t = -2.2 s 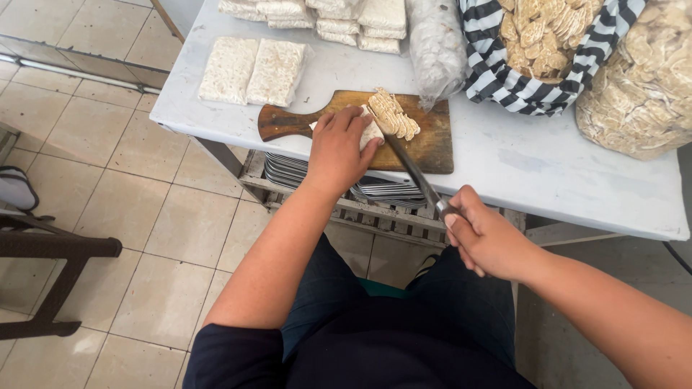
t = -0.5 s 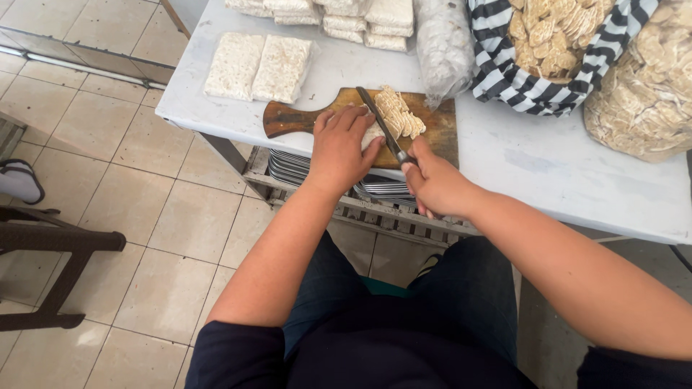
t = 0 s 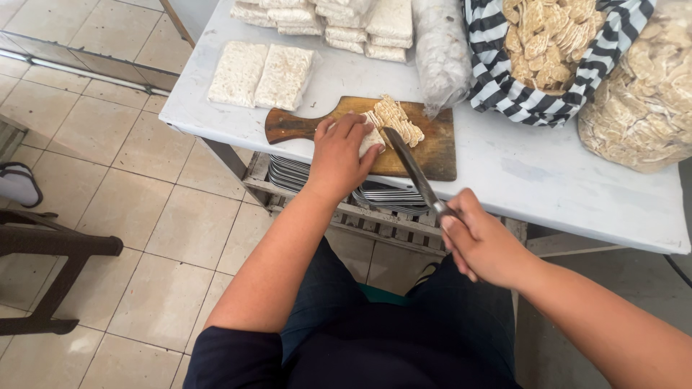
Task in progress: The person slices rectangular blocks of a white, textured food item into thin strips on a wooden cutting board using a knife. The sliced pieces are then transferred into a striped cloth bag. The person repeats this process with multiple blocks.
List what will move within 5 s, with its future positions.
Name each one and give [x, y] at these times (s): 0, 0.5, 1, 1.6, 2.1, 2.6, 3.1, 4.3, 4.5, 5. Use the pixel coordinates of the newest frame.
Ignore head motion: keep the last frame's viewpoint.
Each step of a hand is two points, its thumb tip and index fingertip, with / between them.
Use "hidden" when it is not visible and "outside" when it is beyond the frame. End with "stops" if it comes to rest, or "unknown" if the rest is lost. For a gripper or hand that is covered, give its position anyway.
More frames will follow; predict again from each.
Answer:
kitchen knife: [423, 185] [392, 160] [404, 173] [420, 173] [423, 182] [417, 163] [410, 155] [415, 171] [411, 161] [396, 154]
left hand: [378, 148]/[370, 127] [376, 149]/[369, 128] [379, 157]/[373, 128] [379, 100]/[380, 91] [403, 93]/[398, 90] [382, 152]/[368, 104] [381, 157]/[370, 119] [382, 150]/[375, 126] stops
right hand: [443, 223]/[448, 221] [404, 185]/[409, 180] [418, 198]/[422, 199] [442, 205]/[441, 206] [451, 222]/[445, 221] [440, 186]/[435, 185] [429, 186]/[431, 184] [434, 200]/[437, 199] [432, 195]/[435, 194] [412, 184]/[416, 183]

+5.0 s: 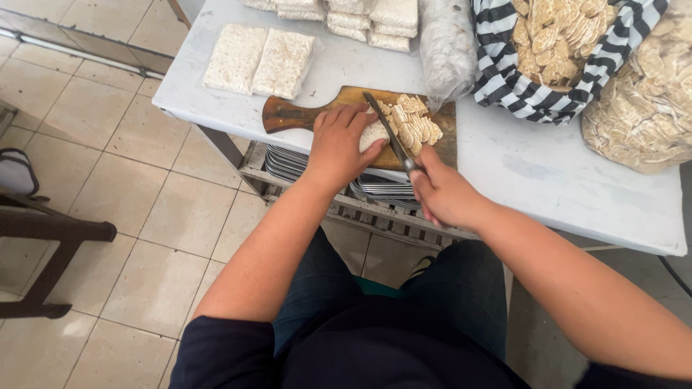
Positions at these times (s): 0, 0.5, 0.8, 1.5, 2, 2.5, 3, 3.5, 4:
kitchen knife: [397, 146] [408, 151] [408, 156] [392, 138] [433, 181] [411, 161] [415, 168] [418, 159] [394, 140]
right hand: [412, 177]/[416, 176] [422, 182]/[426, 178] [425, 188]/[428, 186] [406, 168]/[410, 165] [455, 219]/[459, 217] [428, 192]/[433, 190] [435, 196]/[440, 200] [438, 193]/[443, 191] [408, 165]/[413, 164]

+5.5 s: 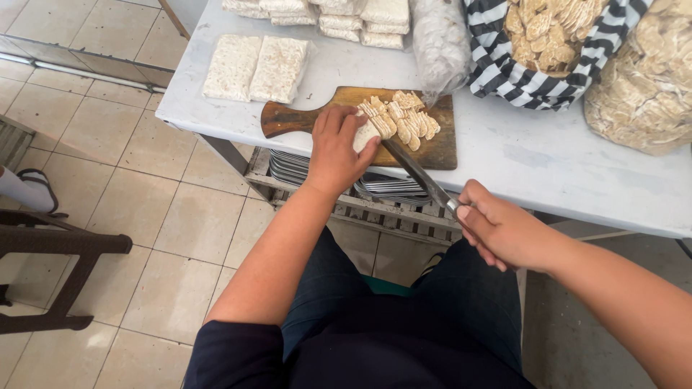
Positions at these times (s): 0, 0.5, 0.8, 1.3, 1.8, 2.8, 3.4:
kitchen knife: [432, 188] [402, 157] [396, 153] [411, 164] [387, 145] [384, 144] [412, 165]
right hand: [456, 210]/[465, 219] [423, 182]/[429, 185] [411, 172]/[417, 176] [435, 190]/[440, 194] [402, 165]/[406, 168] [399, 163]/[403, 166] [437, 192]/[441, 195]

